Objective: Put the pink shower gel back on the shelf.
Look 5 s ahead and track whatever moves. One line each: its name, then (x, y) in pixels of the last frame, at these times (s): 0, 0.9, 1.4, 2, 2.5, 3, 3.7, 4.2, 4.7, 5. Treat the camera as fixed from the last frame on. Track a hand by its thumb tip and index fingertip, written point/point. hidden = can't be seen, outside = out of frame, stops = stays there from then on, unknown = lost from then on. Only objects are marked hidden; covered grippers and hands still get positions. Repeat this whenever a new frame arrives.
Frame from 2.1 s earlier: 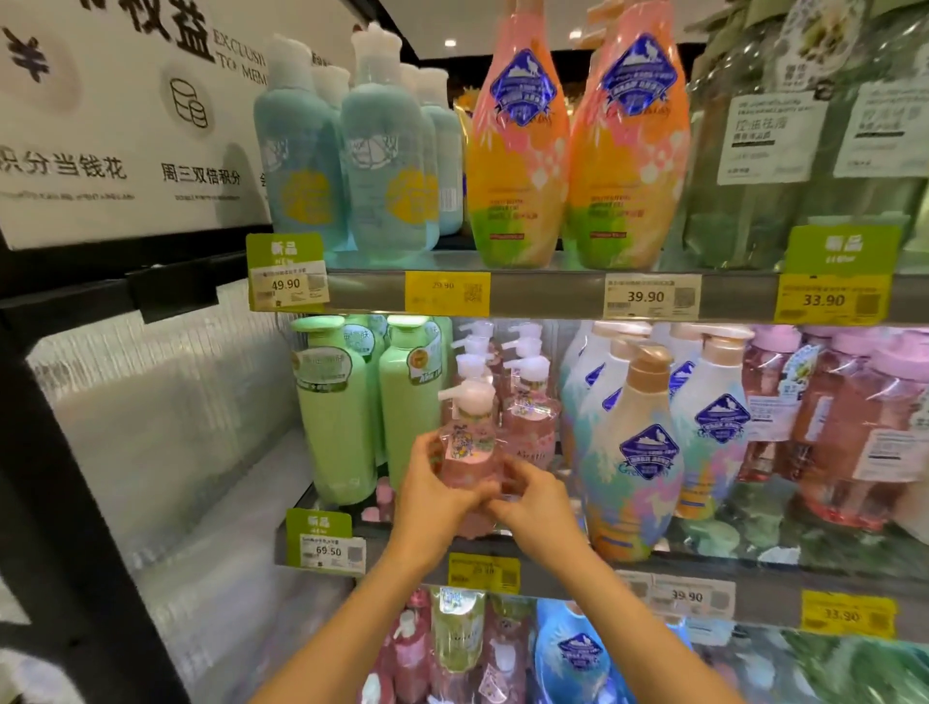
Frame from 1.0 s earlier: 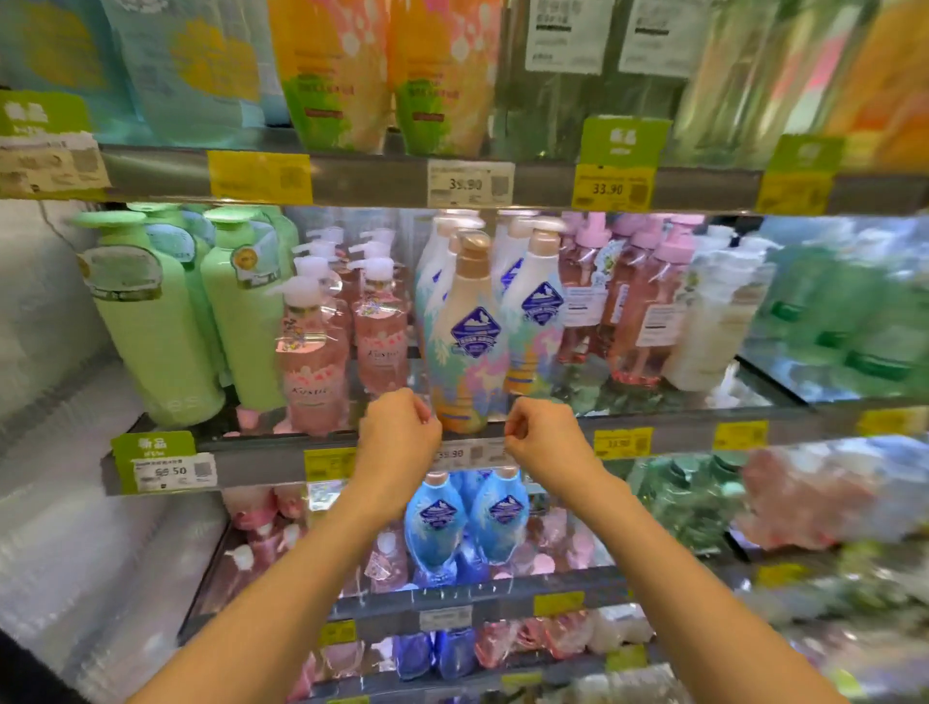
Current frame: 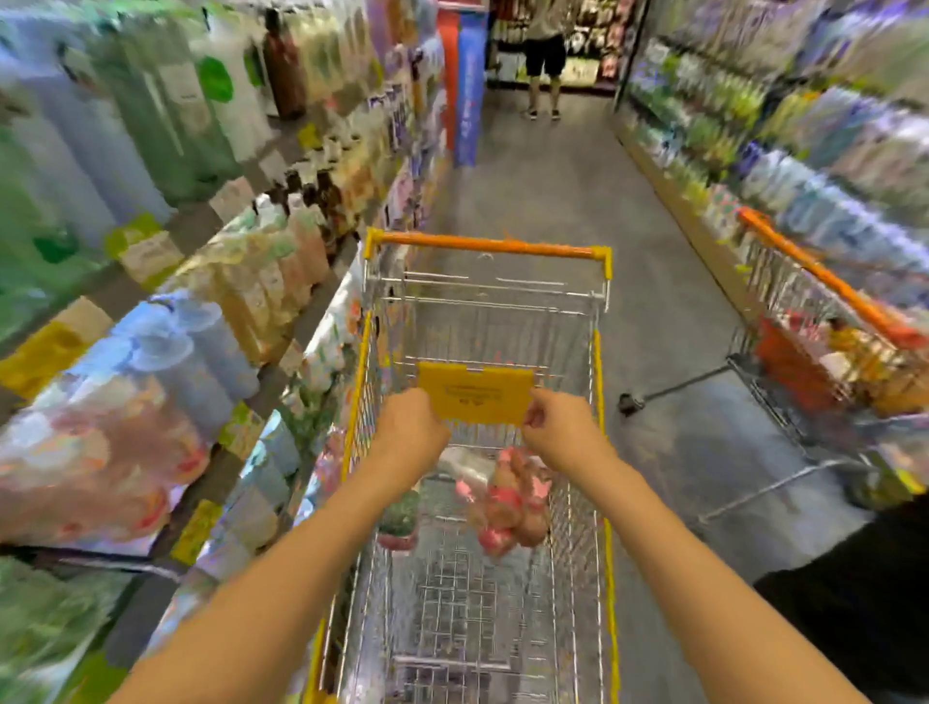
peach shower gel bottle with pink pump: (502, 496) (502, 496) (500, 498) (476, 416) (326, 366) hidden hidden hidden hidden hidden
peach shower gel bottle with pink pump: (533, 520) (533, 520) (532, 513) (526, 414) (436, 356) hidden hidden hidden hidden hidden
left hand: (427, 423)/(425, 436) (511, 479)/(498, 491) (515, 489)/(508, 483) (496, 411)/(485, 401) (371, 373)/(311, 327) unknown
right hand: (531, 426)/(520, 425) (518, 507)/(525, 502) (518, 497)/(535, 497) (506, 429)/(525, 398) (405, 371)/(424, 282) unknown

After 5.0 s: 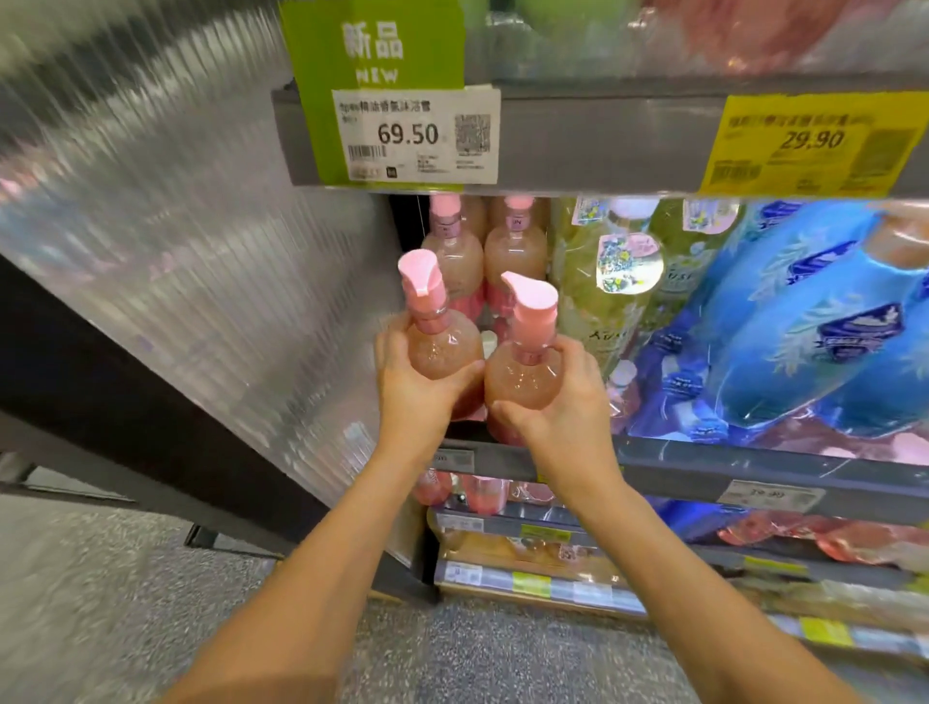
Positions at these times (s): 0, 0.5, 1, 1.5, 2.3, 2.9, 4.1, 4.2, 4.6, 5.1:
peach shower gel bottle with pink pump: (443, 345) (442, 361) (447, 358) (449, 347) (441, 321) (444, 310) (453, 313) stops
peach shower gel bottle with pink pump: (524, 375) (517, 376) (523, 376) (524, 367) (511, 327) (514, 307) (548, 302) stops
left hand: (486, 362)/(431, 311) (463, 402)/(417, 316) (453, 408)/(409, 344) (477, 396)/(422, 346) (457, 367)/(420, 331) (459, 354)/(420, 318) (613, 391)/(614, 405) (755, 425)/(741, 434) unknown
right hand: (495, 404)/(534, 337) (502, 416)/(543, 332) (507, 415)/(550, 333) (507, 423)/(565, 368) (506, 373)/(544, 353) (521, 356)/(534, 349) (731, 418)/(711, 416) (897, 488)/(858, 477) unknown

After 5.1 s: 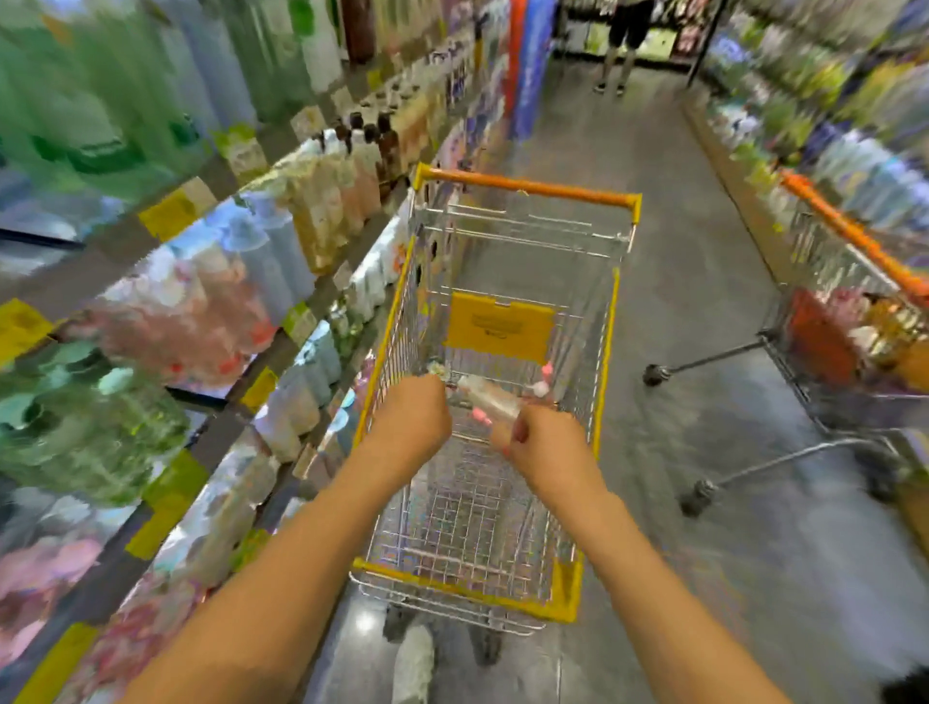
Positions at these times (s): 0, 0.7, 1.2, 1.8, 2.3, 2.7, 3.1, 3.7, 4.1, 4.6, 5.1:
peach shower gel bottle with pink pump: (493, 428) (493, 428) (506, 438) (487, 398) (438, 283) (312, 277) outside hidden hidden hidden hidden
pink shower gel bottle with white pump: (539, 396) (539, 396) (537, 410) (524, 386) (489, 275) (392, 257) (81, 569) hidden hidden hidden hidden
left hand: (429, 403)/(430, 411) (491, 394)/(489, 400) (520, 425)/(519, 431) (502, 399)/(489, 386) (456, 295)/(430, 264) (353, 287)/(290, 246) outside unknown
right hand: (508, 428)/(507, 439) (527, 387)/(527, 396) (523, 410)/(532, 410) (499, 385)/(527, 380) (461, 283)/(492, 260) (353, 282)/(377, 232) outside/(36, 549) unknown

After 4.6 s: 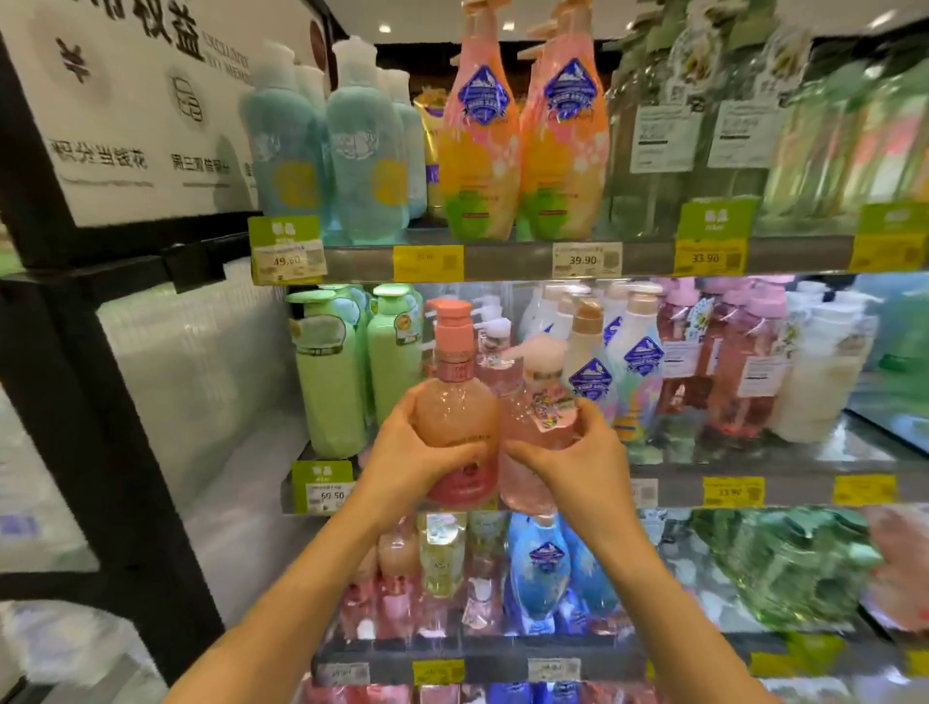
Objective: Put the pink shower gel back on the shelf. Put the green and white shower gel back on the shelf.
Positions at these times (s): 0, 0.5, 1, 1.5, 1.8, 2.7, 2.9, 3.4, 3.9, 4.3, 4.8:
peach shower gel bottle with pink pump: (456, 425) (439, 391) (429, 398) (421, 419) (411, 489) (371, 577) (372, 586) (367, 598) (340, 596) (331, 593) hidden
pink shower gel bottle with white pump: (537, 428) (516, 395) (507, 406) (499, 403) (503, 420) stops
left hand: (484, 454)/(448, 385) (474, 417)/(437, 361) (451, 420)/(424, 363) (443, 440)/(414, 386) (440, 525)/(412, 456) (382, 618)/(361, 556) (383, 624)/(362, 572) (377, 631)/(358, 583) (350, 621)/(329, 589) (349, 629)/(352, 638) (847, 689)/(832, 700)
right hand: (501, 445)/(537, 399) (482, 397)/(523, 374) (475, 412)/(521, 393) (473, 439)/(506, 412) (431, 555)/(427, 495) (363, 618)/(384, 560) (365, 629)/(383, 571) (358, 639)/(376, 585) (333, 641)/(352, 586) (430, 628)/(426, 633) outside

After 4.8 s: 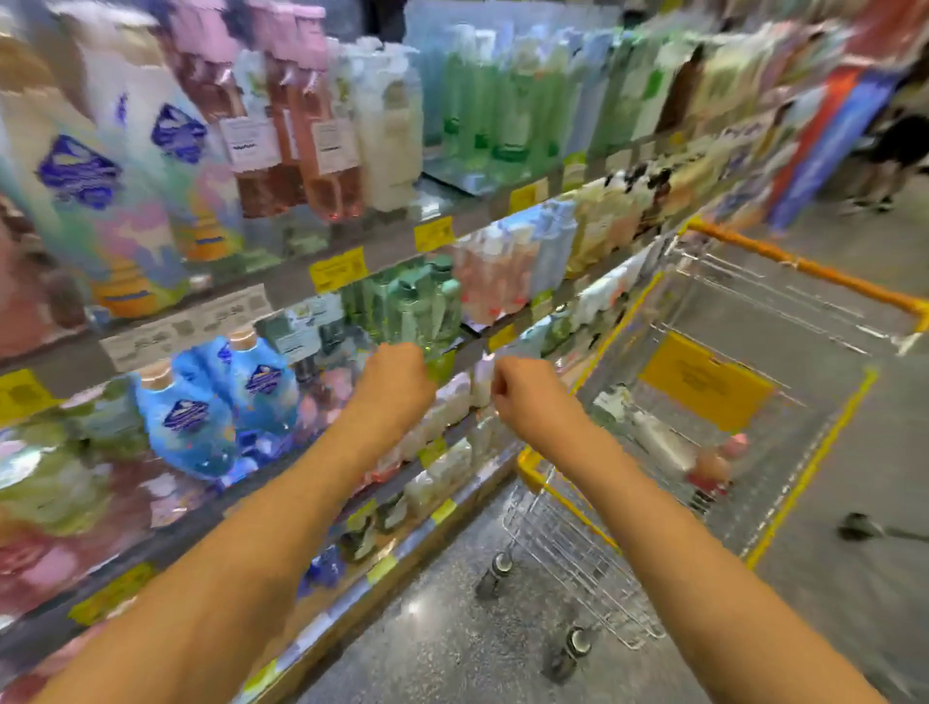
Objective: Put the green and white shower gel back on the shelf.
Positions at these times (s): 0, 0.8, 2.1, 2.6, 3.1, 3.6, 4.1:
green shower gel pump bottle: (611, 411) (611, 411) (607, 420) (653, 377) (661, 234) (551, 191) (436, 175)
white shower gel pump bottle: (662, 440) (662, 440) (654, 446) (691, 394) (735, 243) (686, 198) (570, 181)
left hand: (415, 377)/(409, 390) (650, 367)/(648, 362) (627, 425)/(601, 390) (682, 375)/(646, 340) (714, 228)/(653, 176) (641, 178)/(522, 99) (517, 172)/(389, 74)
right hand: (506, 385)/(500, 387) (730, 400)/(725, 406) (648, 459)/(676, 448) (672, 400)/(704, 406) (695, 260)/(736, 257) (621, 244)/(662, 205) (504, 236)/(550, 190)

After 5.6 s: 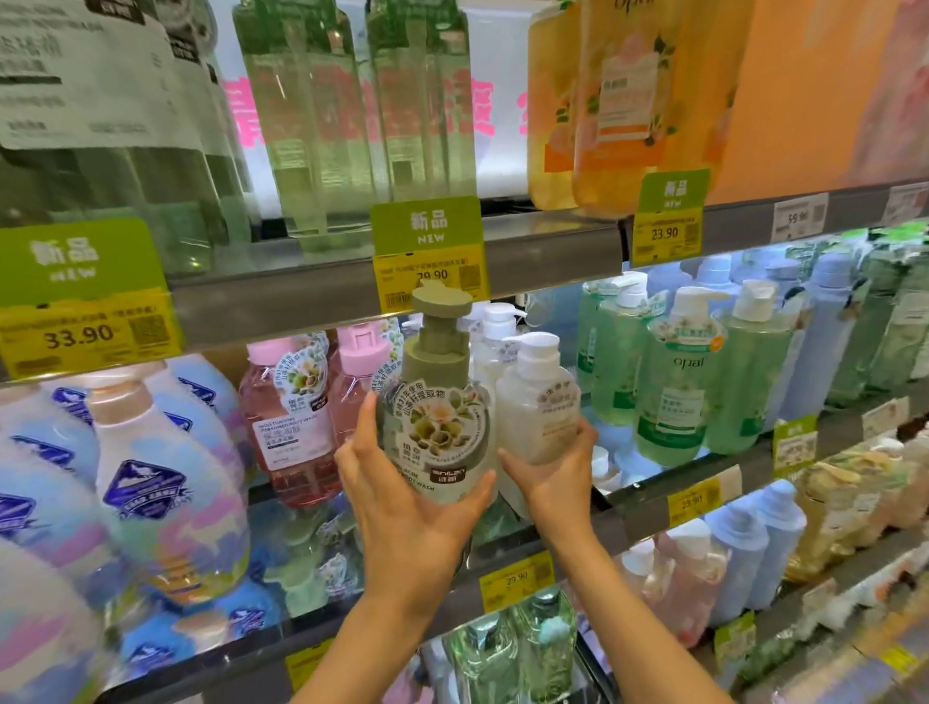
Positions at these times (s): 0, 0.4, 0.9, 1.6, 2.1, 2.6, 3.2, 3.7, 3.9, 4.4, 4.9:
green shower gel pump bottle: (437, 435) (443, 433) (386, 479) hidden outside outside outside (403, 670) (401, 645) (393, 624) (380, 670)
white shower gel pump bottle: (536, 421) (526, 410) (530, 402) (551, 396) stops
left hand: (500, 481)/(383, 386) (507, 488)/(388, 397) (465, 524)/(326, 441) unknown
right hand: (491, 452)/(560, 412) (496, 442)/(550, 399) (488, 418)/(545, 393) unknown

